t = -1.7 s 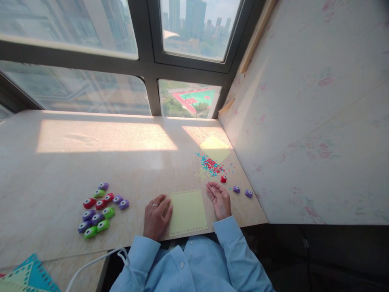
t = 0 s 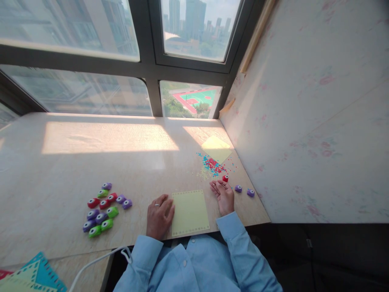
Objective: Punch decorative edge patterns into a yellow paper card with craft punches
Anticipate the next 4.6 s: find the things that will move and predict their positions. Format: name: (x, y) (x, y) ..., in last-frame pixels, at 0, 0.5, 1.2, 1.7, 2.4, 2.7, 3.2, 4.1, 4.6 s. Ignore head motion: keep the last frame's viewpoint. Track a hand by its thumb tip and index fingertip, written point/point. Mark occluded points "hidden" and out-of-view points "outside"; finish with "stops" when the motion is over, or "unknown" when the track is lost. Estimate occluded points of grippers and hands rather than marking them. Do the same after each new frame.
purple craft punch: (238, 188) (238, 188) (238, 188) (238, 188) (228, 191) (222, 193) (211, 197) (208, 192) (208, 193)
left hand: (172, 205)/(172, 201) (171, 205)/(172, 201) (171, 205)/(172, 202) (172, 205)/(172, 201) (172, 205)/(172, 201) (172, 206)/(173, 202) (181, 204)/(178, 195) (203, 212)/(196, 195) (203, 212)/(197, 195)
right hand: (216, 183)/(219, 182) (219, 182)/(224, 181) (218, 185)/(223, 182) (243, 186)/(247, 183) (228, 194)/(227, 189) (222, 196)/(221, 192) (212, 199)/(209, 194) (210, 195)/(207, 190) (210, 195)/(207, 191)

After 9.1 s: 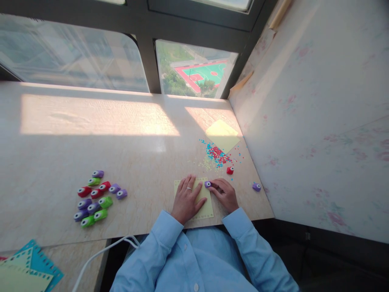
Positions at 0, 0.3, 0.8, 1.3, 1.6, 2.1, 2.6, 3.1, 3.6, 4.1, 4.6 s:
left hand: (205, 198)/(203, 184) (205, 198)/(203, 184) (206, 198)/(203, 184) (205, 197)/(202, 183) (205, 195)/(202, 180) (181, 190)/(180, 179) (182, 190)/(179, 178) (181, 189)/(178, 178) (181, 189)/(179, 178) stops
right hand: (210, 187)/(209, 183) (210, 187)/(209, 183) (210, 187)/(209, 183) (211, 186)/(211, 182) (214, 184)/(212, 183) (215, 184)/(212, 183) (215, 184)/(213, 182) (208, 178)/(212, 173) (207, 179)/(211, 174) stops

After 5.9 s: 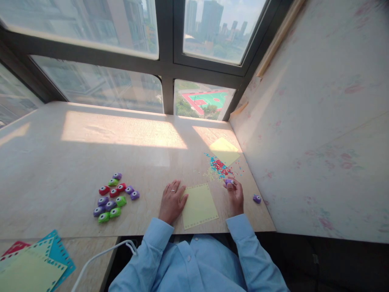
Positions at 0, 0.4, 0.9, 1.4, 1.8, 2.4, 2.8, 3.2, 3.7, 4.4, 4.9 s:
yellow paper card with punched edges: (199, 205) (199, 205) (199, 205) (199, 205) (199, 205) (199, 205) (195, 213) (193, 213) (197, 215) (198, 209) (197, 209)
purple craft punch: (229, 182) (219, 193) (189, 201) (173, 200) (174, 195) stops
left hand: (186, 195)/(186, 187) (184, 195)/(184, 188) (188, 201)/(188, 197) (177, 200)/(176, 193) (171, 199)/(176, 190) (177, 199)/(178, 191) (177, 199)/(178, 191) (176, 198)/(178, 190) (178, 199)/(179, 191) (174, 198)/(179, 192) (174, 198)/(178, 191)
right hand: (229, 184)/(229, 179) (219, 194)/(219, 191) (189, 205)/(189, 201) (186, 209)/(186, 200) (212, 197)/(216, 189) (212, 198)/(213, 192) (208, 196)/(208, 191) (206, 200)/(207, 190) (209, 202)/(205, 203) (208, 193)/(202, 191) (208, 193)/(202, 191)

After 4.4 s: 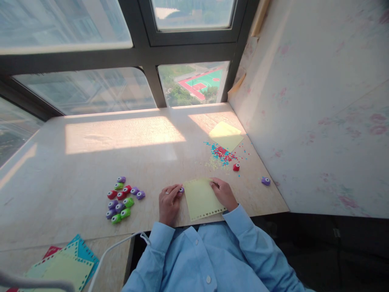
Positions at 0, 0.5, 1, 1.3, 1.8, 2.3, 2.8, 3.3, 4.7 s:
right hand: (211, 183)/(205, 181) (212, 183)/(206, 181) (212, 183)/(206, 181) (212, 183)/(207, 181) (211, 183)/(207, 182) (208, 184)/(206, 187) (199, 196)/(196, 190) (198, 196)/(194, 189) (199, 194)/(195, 187)

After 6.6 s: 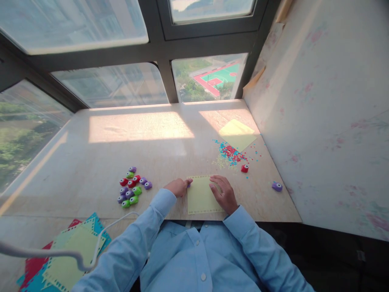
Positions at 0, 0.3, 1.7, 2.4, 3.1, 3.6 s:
purple craft punch: hidden (188, 183) (183, 185) (174, 185) (181, 188) hidden

